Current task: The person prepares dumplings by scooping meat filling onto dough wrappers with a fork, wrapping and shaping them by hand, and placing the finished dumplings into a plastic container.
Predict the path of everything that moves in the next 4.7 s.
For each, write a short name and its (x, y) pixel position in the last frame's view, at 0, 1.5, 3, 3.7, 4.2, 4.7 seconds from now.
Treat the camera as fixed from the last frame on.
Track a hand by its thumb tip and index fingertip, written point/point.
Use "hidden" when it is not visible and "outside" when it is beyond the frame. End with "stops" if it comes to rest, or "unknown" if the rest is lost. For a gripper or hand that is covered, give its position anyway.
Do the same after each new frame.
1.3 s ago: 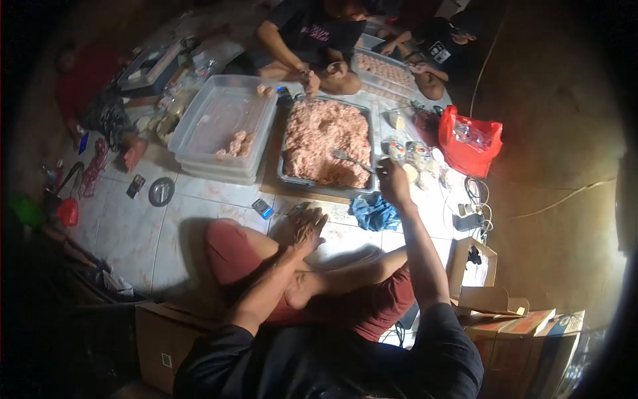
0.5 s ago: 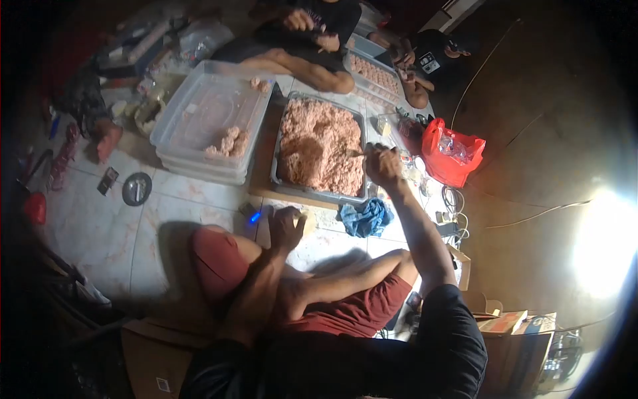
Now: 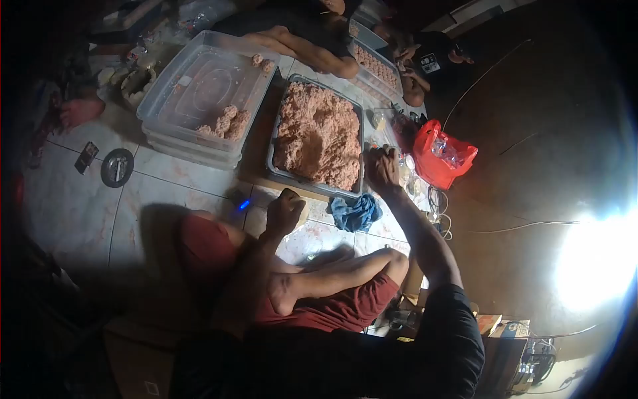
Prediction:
metal fork: hidden (355, 158) (362, 189) (334, 224) (324, 237) (331, 228)
meat-filled dumpling: hidden hidden hidden (320, 207) (301, 218) (312, 223)
left hand: (304, 203)/(296, 198) (303, 205)/(292, 199) (302, 203)/(303, 199) (291, 182)/(334, 181) (275, 188)/(321, 190) (287, 194)/(331, 199)
right hand: (367, 160)/(367, 158) (363, 158)/(363, 157) (364, 191)/(360, 192) (342, 241)/(337, 227) (346, 250)/(337, 240) (346, 244)/(340, 234)

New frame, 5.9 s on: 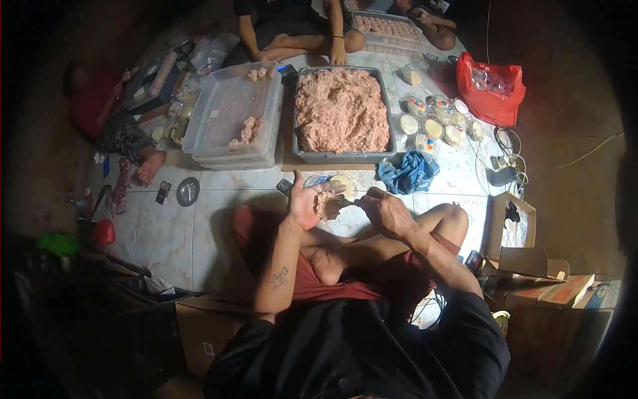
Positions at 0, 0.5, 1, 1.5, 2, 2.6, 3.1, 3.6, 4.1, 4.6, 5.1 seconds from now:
metal fork: (348, 202) (357, 205) (363, 193) (360, 199) (363, 197) (362, 199) (351, 206) (355, 212) (363, 210) (372, 188) (372, 204)
meat-filled dumpling: (326, 204) (325, 204) (343, 203) (331, 188) (324, 190) (316, 187) (331, 192) (332, 192) (328, 191) (327, 188) (334, 195)
left hand: (298, 168)/(342, 182) (305, 173)/(342, 183) (318, 169)/(342, 166) (347, 196)/(337, 180) (351, 201)/(335, 185) (349, 202)/(328, 183) (360, 201)/(343, 191) (360, 208)/(345, 189) (354, 204)/(338, 184) (353, 200)/(334, 176) (353, 208)/(344, 189)
right hand: (368, 208)/(356, 199) (379, 209)/(369, 204) (353, 200)/(348, 198) (365, 211)/(357, 212) (370, 211)/(362, 209) (368, 213)/(361, 214) (354, 216)/(349, 210) (357, 223)/(348, 225) (369, 223)/(360, 221) (384, 201)/(381, 195) (379, 215)/(381, 210)

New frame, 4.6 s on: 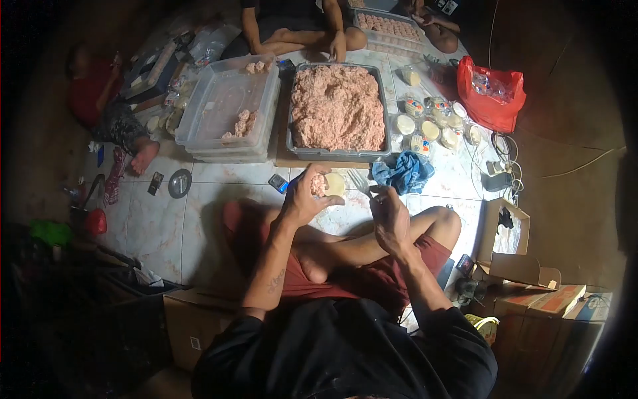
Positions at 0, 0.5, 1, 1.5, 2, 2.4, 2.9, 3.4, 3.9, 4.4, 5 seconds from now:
metal fork: (364, 188) (364, 203) (347, 203) (366, 164) (354, 195) (349, 197) (346, 196) (347, 194) (341, 196) (354, 188) (358, 160)
meat-filled dumpling: (318, 186) (328, 193) (332, 197) (325, 197) (331, 192) (328, 190) (326, 191) (324, 193) (327, 194) (312, 193) (306, 176)
left hand: (344, 199)/(326, 174) (344, 207)/(336, 187) (349, 204)/(334, 192) (345, 217)/(332, 199) (347, 203)/(337, 189) (340, 197)/(327, 182) (339, 193)/(325, 182) (343, 197)/(327, 192) (336, 202)/(330, 194) (333, 203)/(323, 187) (262, 178)/(299, 172)
right hand: (376, 201)/(373, 195) (370, 216)/(373, 210) (365, 212)/(366, 211) (363, 174)/(363, 177) (375, 210)/(369, 203) (368, 207)/(366, 206) (368, 207)/(368, 206) (366, 209)/(365, 206) (363, 209)/(358, 202) (372, 205)/(372, 202) (343, 126)/(347, 119)

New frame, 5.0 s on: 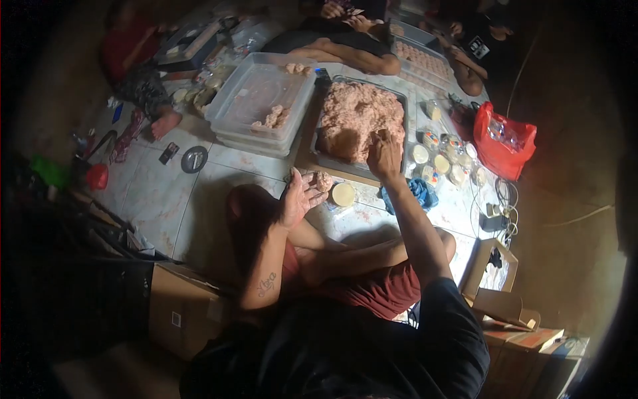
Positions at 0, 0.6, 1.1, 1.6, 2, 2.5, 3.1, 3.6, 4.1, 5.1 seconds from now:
metal fork: (377, 175) (380, 159) (380, 159) (380, 159) (380, 159) (377, 152) (371, 142) (364, 134) (377, 131) (380, 130)
meat-filled dumpling: (323, 181) (305, 178) (292, 177) stops
left hand: (291, 169)/(323, 173) (220, 165)/(240, 155) (222, 163)/(240, 153) (340, 191)/(336, 185) (344, 203)/(345, 199) (342, 199)/(335, 192) (342, 186)/(336, 186) (341, 186)/(335, 182) (340, 189)/(335, 183) (345, 193)/(341, 187)
right hand: (370, 141)/(374, 136) (290, 169)/(289, 159) (324, 191)/(322, 178) (378, 202)/(378, 202) (386, 201)/(388, 203) (381, 155)/(390, 150) (352, 144)/(351, 141) (369, 133)/(366, 132) (381, 126)/(384, 128) (384, 127)/(387, 130)

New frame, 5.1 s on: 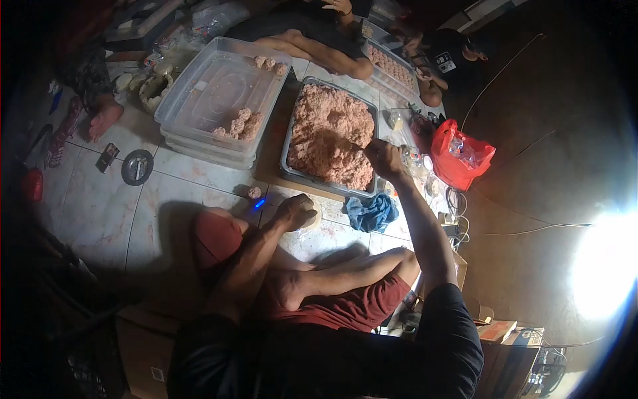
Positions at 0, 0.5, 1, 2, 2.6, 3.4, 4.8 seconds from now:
metal fork: (359, 149) (358, 144) (358, 143) (347, 198) (337, 224) (321, 236) (333, 236)
meat-filled dumpling: hidden hidden hidden (334, 193) (296, 210) (302, 218) (324, 229)
left hand: (315, 213)/(309, 205) (317, 213)/(310, 203) (318, 214)/(312, 205) (301, 171)/(345, 176) (263, 186)/(309, 180) (268, 196)/(311, 195) (346, 240)/(335, 226)
right hand: (367, 148)/(368, 151) (366, 145)/(366, 143) (366, 148)/(366, 148) (360, 212)/(357, 206) (362, 242)/(359, 239) (338, 248)/(336, 242) (349, 240)/(344, 239)

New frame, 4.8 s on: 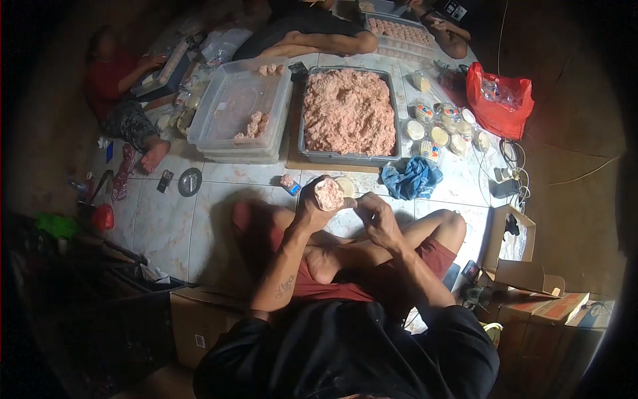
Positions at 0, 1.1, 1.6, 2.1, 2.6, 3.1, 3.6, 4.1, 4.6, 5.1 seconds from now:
metal fork: (350, 203) (350, 208) (350, 206) (352, 211) (360, 209) (344, 205) (355, 201) (356, 200) (362, 169) (361, 161)
meat-filled dumpling: (328, 195) (318, 182) (331, 190) (319, 188) (318, 187) (331, 199) (326, 198) (326, 193) (333, 197) (324, 196)
left hand: (352, 203)/(340, 191) (344, 201)/(324, 173) (353, 200)/(340, 188) (349, 199)/(327, 176) (341, 197)/(330, 182) (352, 205)/(339, 192) (343, 208)/(334, 192) (346, 205)/(336, 189) (349, 207)/(337, 194) (345, 213)/(332, 192)
right hand: (360, 203)/(356, 204) (354, 222)/(345, 222) (351, 215)/(348, 207) (353, 226)/(345, 224) (372, 215)/(369, 207) (366, 217)/(363, 213) (372, 213)/(371, 209) (376, 213)/(377, 214) (374, 184)/(376, 183) (378, 166)/(376, 166)

